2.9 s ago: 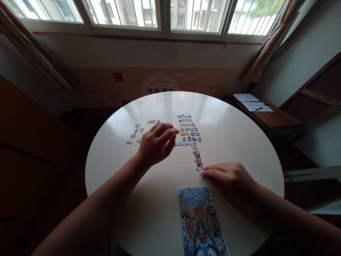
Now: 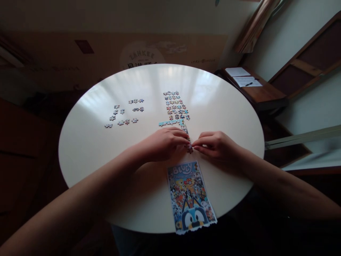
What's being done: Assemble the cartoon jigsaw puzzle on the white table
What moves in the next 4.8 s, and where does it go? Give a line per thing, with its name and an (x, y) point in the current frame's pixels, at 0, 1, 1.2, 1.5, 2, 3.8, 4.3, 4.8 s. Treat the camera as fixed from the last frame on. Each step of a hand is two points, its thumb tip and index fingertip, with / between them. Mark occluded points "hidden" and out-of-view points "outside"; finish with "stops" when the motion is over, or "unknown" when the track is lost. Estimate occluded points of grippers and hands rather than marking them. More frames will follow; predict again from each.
left hand: (181, 143)/(192, 148) (156, 118)/(165, 120) (155, 118)/(165, 119) (155, 117)/(165, 118) (124, 103)/(134, 100) (83, 101)/(89, 97) (87, 103)/(96, 98) (141, 117)/(143, 114)
right hand: (197, 150)/(193, 150) (196, 152)/(193, 147) (195, 152)/(191, 149) (196, 151)/(192, 149) (198, 137)/(200, 139) unknown

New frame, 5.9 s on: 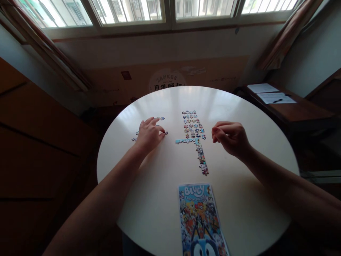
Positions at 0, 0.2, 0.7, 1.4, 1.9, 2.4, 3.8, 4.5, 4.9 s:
dark jigsaw corner piece: (166, 133) (166, 134) (164, 131) (190, 151) (198, 166) (180, 183) (207, 173) (207, 178) (206, 177)
left hand: (163, 135)/(164, 134) (164, 134)/(164, 134) (161, 132)/(161, 133) (191, 154)/(186, 150) (196, 165)/(199, 167) (176, 176)/(186, 179) (206, 174)/(202, 172) (198, 173)/(208, 175) (195, 171)/(207, 176)
right hand: (214, 130)/(217, 146) (213, 130)/(216, 146) (201, 143)/(208, 152) (196, 156)/(193, 156) (214, 174)/(210, 175) (210, 172)/(204, 172) (211, 173)/(209, 172) (214, 181)/(211, 182) (212, 182)/(210, 182)

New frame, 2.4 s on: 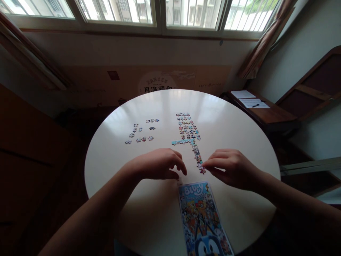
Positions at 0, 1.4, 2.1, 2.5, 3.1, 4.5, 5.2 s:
dark jigsaw corner piece: (180, 182) (207, 171) (205, 175) (204, 174) (203, 174) (207, 174) (204, 175)
left hand: (176, 176)/(186, 178) (205, 171)/(201, 170) (196, 171)/(206, 173) (193, 170)/(205, 173) (191, 170)/(204, 174) (194, 173)/(204, 176) (187, 166)/(199, 173)
right hand: (208, 169)/(203, 170) (209, 170)/(207, 169) (212, 178)/(209, 179) (210, 178)/(208, 179) (209, 177)/(204, 177) (213, 172)/(210, 174) (213, 170)/(208, 172)

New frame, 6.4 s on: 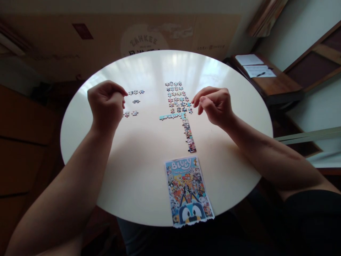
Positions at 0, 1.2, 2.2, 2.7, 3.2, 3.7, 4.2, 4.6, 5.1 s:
left hand: (120, 101)/(128, 98) (84, 94)/(86, 88) (91, 98)/(93, 93) (103, 105)/(107, 102) (111, 102)/(109, 106) (117, 106)/(111, 104) (109, 103)/(111, 100) (104, 112)/(106, 112) (107, 109)/(109, 111)
right hand: (202, 99)/(204, 118) (202, 106)/(197, 119) (202, 110)/(198, 120) (204, 103)/(199, 117) (202, 97)/(199, 114) (198, 96)/(196, 112) (197, 97)/(196, 112) (196, 100)/(195, 115) (196, 102)/(195, 117)

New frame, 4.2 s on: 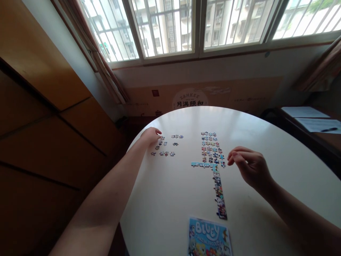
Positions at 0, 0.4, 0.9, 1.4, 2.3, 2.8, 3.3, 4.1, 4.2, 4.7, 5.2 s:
left hand: (160, 138)/(161, 136) (155, 145)/(156, 145) (158, 143)/(158, 144) (155, 144)/(154, 146) (165, 140)/(166, 141) (156, 136)/(159, 135) (158, 138)/(159, 137) stops
right hand: (234, 154)/(231, 168) (233, 157)/(231, 170) (232, 159)/(230, 172) (232, 160)/(231, 174) (232, 160)/(230, 175) (231, 161)/(230, 175) (231, 161)/(230, 175) (249, 149)/(242, 165) stops

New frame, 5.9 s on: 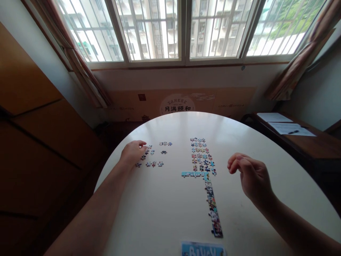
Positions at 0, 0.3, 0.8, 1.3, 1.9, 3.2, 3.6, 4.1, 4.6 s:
left hand: (146, 146)/(145, 144) (149, 146)/(147, 146) (149, 146)/(147, 145) (143, 146)/(146, 145) (147, 147)/(146, 146) (158, 147)/(162, 148) (157, 145)/(160, 144) (138, 146)/(141, 144) (146, 147)/(146, 144)
right hand: (238, 158)/(234, 175) (236, 157)/(233, 175) (234, 158)/(231, 177) (232, 161)/(231, 179) (232, 161)/(230, 179) (232, 162)/(230, 181) (233, 162)/(231, 181) (233, 163)/(231, 181) (236, 158)/(234, 177)

